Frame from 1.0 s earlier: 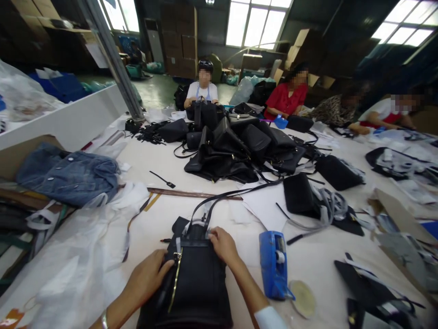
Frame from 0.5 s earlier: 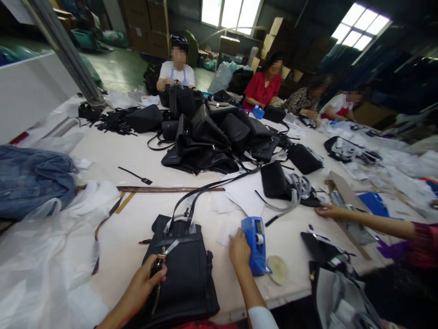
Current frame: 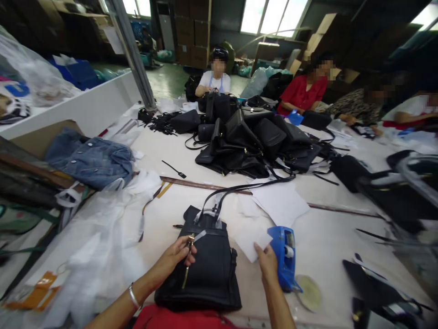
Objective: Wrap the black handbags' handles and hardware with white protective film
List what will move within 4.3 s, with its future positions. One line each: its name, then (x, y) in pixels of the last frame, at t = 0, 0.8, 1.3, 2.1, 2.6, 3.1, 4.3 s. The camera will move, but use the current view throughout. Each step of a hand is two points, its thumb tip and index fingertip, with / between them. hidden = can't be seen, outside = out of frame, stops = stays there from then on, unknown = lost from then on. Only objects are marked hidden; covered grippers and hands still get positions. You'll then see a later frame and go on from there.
black handbag with gold zipper: (201, 263) (192, 272) (191, 275) (188, 275) stops
small white film sheet: (232, 243) (171, 263) (158, 267) (157, 268) (164, 265) stops
left hand: (189, 245)/(194, 241) (175, 244)/(178, 237) (169, 251)/(178, 245) (172, 246)/(180, 246) (180, 247)/(188, 242) (184, 256)/(188, 241) (181, 264)/(187, 238)

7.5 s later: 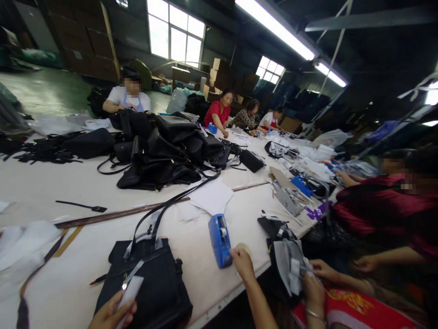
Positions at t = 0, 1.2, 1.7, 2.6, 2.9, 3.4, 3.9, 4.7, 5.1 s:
black handbag with gold zipper: (145, 288) (132, 304) (129, 295) (131, 303) (127, 307) (128, 305) (134, 297) (141, 301) (136, 306)
small white film sheet: (130, 295) (120, 298) (109, 312) (113, 311) (106, 321) (103, 314) (102, 315) (107, 313) (102, 313)
left hand: (138, 295)/(139, 296) (130, 295)/(133, 291) (117, 292)/(124, 292) (126, 294)/(131, 290) (115, 298)/(124, 300) (92, 314)/(112, 311) (112, 315)/(113, 315) (117, 313)/(117, 314) (111, 312)/(114, 314)
right hand: (233, 248)/(234, 255) (130, 286)/(127, 292) (127, 280)/(134, 267) (119, 288)/(121, 287) (117, 283)/(123, 285) (114, 310)/(115, 305) outside/(110, 300) (231, 252)/(233, 260) (233, 265)/(235, 272)

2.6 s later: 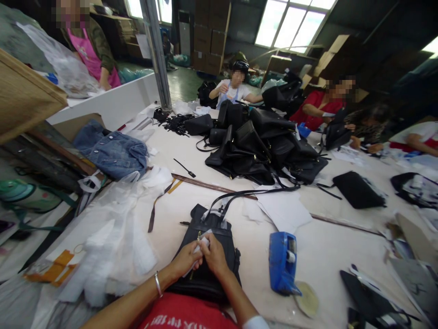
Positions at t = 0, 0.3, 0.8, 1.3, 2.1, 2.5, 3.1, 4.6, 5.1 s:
small white film sheet: (195, 255) (193, 259) (192, 252) (189, 252) (190, 251) (189, 250) (194, 249) stops
small white film sheet: hidden hidden hidden hidden hidden hidden hidden (234, 222) (210, 244)
left hand: (206, 251)/(206, 249) (202, 249)/(203, 253) (191, 249)/(198, 255) (196, 258)/(196, 258) (197, 259)/(196, 258) (197, 256)/(195, 257) (195, 256)/(194, 257) (196, 230)/(194, 223) (210, 247)/(212, 244)
right hand: (202, 242)/(202, 242) (203, 238)/(204, 242) (197, 255)/(197, 251) (189, 273)/(197, 246) (305, 291)/(303, 300) (301, 306)/(301, 315) (196, 257)/(192, 261) (246, 226)/(243, 221) (237, 259)/(237, 249)

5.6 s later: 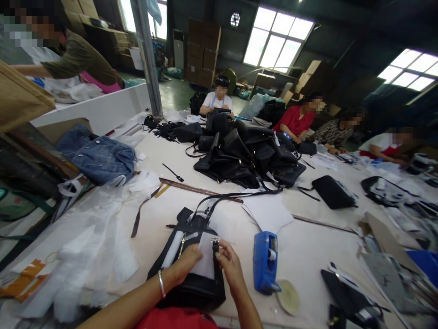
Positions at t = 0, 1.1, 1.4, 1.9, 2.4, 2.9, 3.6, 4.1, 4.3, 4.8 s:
black handbag with gold zipper: (190, 267) (193, 247) (193, 263) (193, 261) (194, 262) (194, 261) (194, 262) (192, 264) (186, 262) (181, 262)
small white film sheet: (205, 255) (221, 252) (220, 254) (222, 253) (222, 253) (227, 255) (229, 253) (228, 256) (230, 253) (229, 260)
right hand: (217, 253)/(216, 244) (229, 240)/(228, 238) (228, 238)/(228, 235) (230, 237)/(229, 236) (232, 238)/(231, 239) (234, 238)/(232, 238) (235, 245)/(229, 243) (233, 245)/(233, 249) (234, 245)/(234, 246) (234, 251)/(235, 249)

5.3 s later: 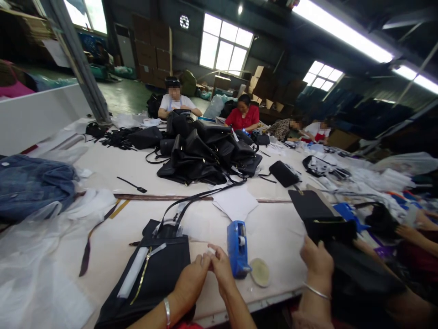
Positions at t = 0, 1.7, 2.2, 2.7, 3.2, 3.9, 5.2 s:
small white film sheet: (209, 253) (198, 267) (197, 267) (192, 268) (197, 264) (190, 262) (194, 262)
left hand: (198, 270)/(208, 257) (207, 262)/(203, 268) (206, 261)/(203, 266) (200, 255)/(202, 258) (203, 254)/(201, 262) (195, 257)/(194, 266) (201, 273)/(198, 274)
right hand: (208, 250)/(208, 246) (248, 280)/(250, 288) (211, 259)/(207, 261) (204, 253)/(203, 252) (201, 247)/(202, 251) (218, 235)/(214, 227) (249, 261)/(249, 269)

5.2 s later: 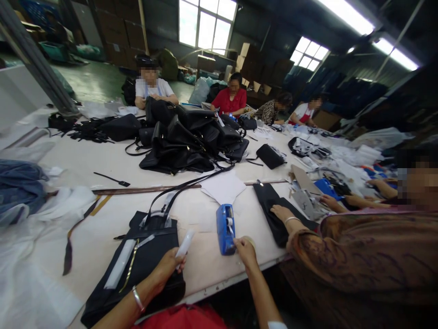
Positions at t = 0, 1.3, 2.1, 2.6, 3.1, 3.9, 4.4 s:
black handbag with gold zipper: (138, 268) (139, 273) (136, 265) (137, 254) (137, 254) (137, 254) (147, 265)
small white film sheet: (192, 215) (192, 215) (190, 220) (196, 211) (193, 209) (208, 191) hidden
stack of large white sheets: (223, 187) (223, 187) (223, 187) (223, 187) (223, 187) (223, 181) (217, 180)
left hand: (188, 255)/(186, 257) (186, 246)/(187, 253) (184, 236)/(186, 249) (193, 213)/(185, 211) (195, 202)/(194, 205) (212, 184)/(211, 187) (168, 204)/(172, 207)
right hand: (235, 239)/(235, 247) (188, 251)/(189, 241) (195, 228)/(198, 213) (207, 203)/(206, 206) (208, 194)/(211, 182) (213, 184)/(212, 181) (211, 192)/(210, 189)

